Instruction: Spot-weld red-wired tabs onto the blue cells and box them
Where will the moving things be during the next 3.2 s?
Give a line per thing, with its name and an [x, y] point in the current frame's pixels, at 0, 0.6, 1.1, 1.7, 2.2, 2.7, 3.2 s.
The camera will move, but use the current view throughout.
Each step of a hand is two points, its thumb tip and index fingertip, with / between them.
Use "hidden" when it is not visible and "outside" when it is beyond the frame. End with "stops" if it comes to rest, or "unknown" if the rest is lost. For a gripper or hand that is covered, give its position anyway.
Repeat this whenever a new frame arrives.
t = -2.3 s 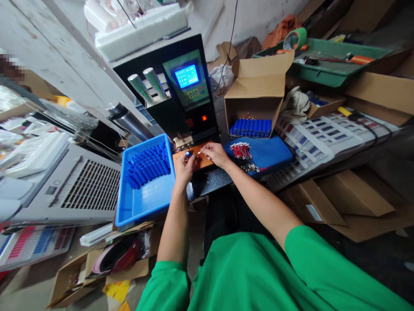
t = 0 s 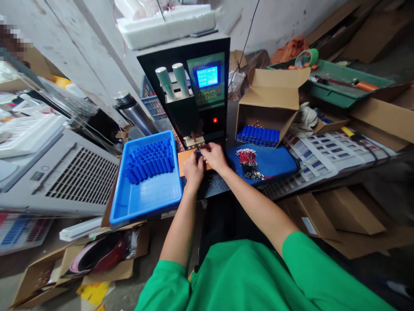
blue cylindrical cell: [198, 153] [198, 154] [197, 154] [236, 128] hidden hidden hidden
bunch of red-wired tabs: [201, 149] [202, 151] [225, 150] [264, 172] stops
left hand: [202, 156]/[202, 155] [202, 156]/[201, 154] [203, 154]/[201, 151] [237, 130]/[236, 123] [235, 136]/[241, 121] [235, 135]/[238, 132] [238, 145]/[240, 140]
right hand: [199, 148]/[202, 151] [198, 148]/[201, 150] [222, 143]/[226, 149] [271, 148]/[268, 152] stops

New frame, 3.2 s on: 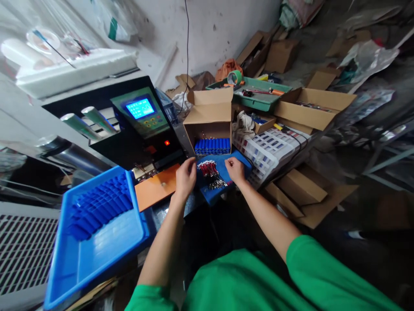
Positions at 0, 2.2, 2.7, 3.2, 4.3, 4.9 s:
bunch of red-wired tabs: [230, 182] hidden [178, 205] [181, 202] [187, 216] [191, 218]

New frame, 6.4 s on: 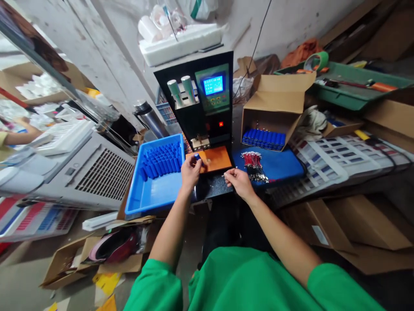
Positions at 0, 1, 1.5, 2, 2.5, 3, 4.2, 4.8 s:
blue cylindrical cell: [196, 159] [204, 154] [204, 154] [203, 155] [204, 155] [207, 155] [206, 156] [201, 158]
bunch of red-wired tabs: [226, 176] [209, 151] [208, 150] [208, 151] [210, 155] [213, 155] [213, 159] [214, 155]
left hand: [200, 159]/[199, 156] [208, 156]/[206, 152] [208, 156]/[207, 154] [208, 156]/[206, 153] [209, 155]/[207, 154] [205, 169]/[206, 168] [209, 158]/[208, 155] [208, 159]/[205, 154]
right hand: [223, 172]/[226, 176] [206, 148]/[206, 151] [205, 147]/[206, 151] [205, 147]/[207, 151] [205, 154]/[212, 159] [209, 151]/[215, 158] [212, 157]/[214, 159] [214, 152]/[218, 155]

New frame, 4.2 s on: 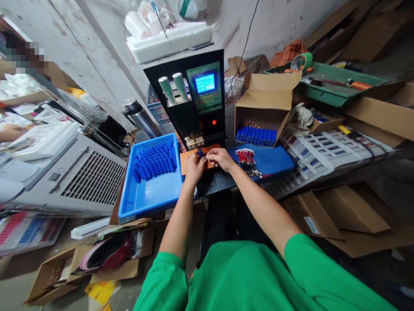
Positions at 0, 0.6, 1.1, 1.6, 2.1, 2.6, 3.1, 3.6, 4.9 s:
blue cylindrical cell: [200, 155] [195, 157] [198, 154] [198, 154] [198, 154] [198, 154] [198, 155] [199, 155] [209, 157]
bunch of red-wired tabs: [207, 157] [208, 154] [207, 151] [202, 150] [202, 151] [202, 151] [202, 151] [202, 152] [266, 173]
left hand: [203, 157]/[202, 154] [202, 157]/[199, 154] [202, 156]/[202, 153] [202, 155]/[202, 149] [202, 155]/[202, 149] [202, 156]/[202, 150] [202, 156]/[202, 150] [202, 156]/[202, 151] [212, 157]/[210, 152]
right hand: [206, 156]/[208, 158] [208, 150]/[212, 154] [203, 146]/[209, 152] [199, 146]/[203, 150] [199, 148]/[201, 151] [199, 149]/[203, 152] [199, 149]/[202, 152] [200, 149]/[203, 152] [266, 148]/[264, 151]

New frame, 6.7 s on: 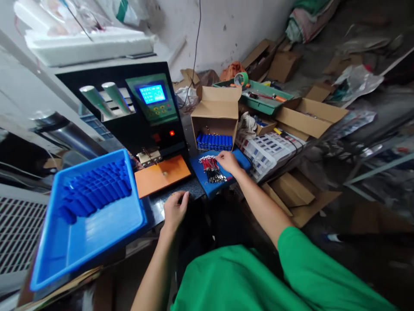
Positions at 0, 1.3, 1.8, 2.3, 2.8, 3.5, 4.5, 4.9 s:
bunch of red-wired tabs: [218, 157] [219, 148] [181, 186] [169, 203] [170, 203] [179, 197] [189, 199] [190, 199]
bunch of blue cylindrical cells: hidden hidden hidden hidden hidden hidden [104, 200] [94, 204]
left hand: [187, 193]/[188, 195] [185, 193]/[186, 194] [180, 192]/[183, 191] [168, 206]/[169, 211] [165, 205]/[167, 209] [130, 195]/[89, 202] [119, 203]/[98, 200] [112, 198]/[88, 198]
right hand: [217, 156]/[217, 160] [215, 141]/[219, 146] [177, 176]/[182, 180] [167, 202]/[170, 201] [170, 200]/[174, 201] [176, 198]/[179, 200] [186, 199]/[189, 201] [188, 199]/[190, 201]

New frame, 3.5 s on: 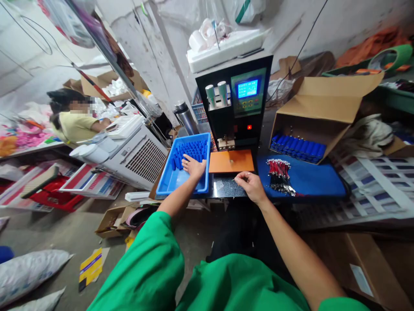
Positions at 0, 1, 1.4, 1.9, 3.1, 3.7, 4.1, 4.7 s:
bunch of red-wired tabs: [237, 179] [245, 184] [246, 185] [221, 158] [218, 155] [218, 156] [219, 157] [224, 159]
bunch of blue cylindrical cells: hidden [190, 158] [185, 158] [207, 148] [213, 147] [213, 147] [214, 147] [215, 152]
left hand: [203, 161]/[183, 155] [196, 163]/[187, 156] [194, 158]/[183, 153] [216, 150]/[208, 143] [223, 148]/[218, 141] [221, 148]/[218, 143] [223, 149]/[217, 140] [200, 144]/[206, 144]
right hand: [235, 178]/[237, 181] [243, 183]/[244, 186] [244, 184]/[245, 187] [220, 158]/[221, 161] [216, 156]/[218, 159] [216, 157]/[219, 161] [216, 159]/[219, 161] [220, 159]/[222, 162]

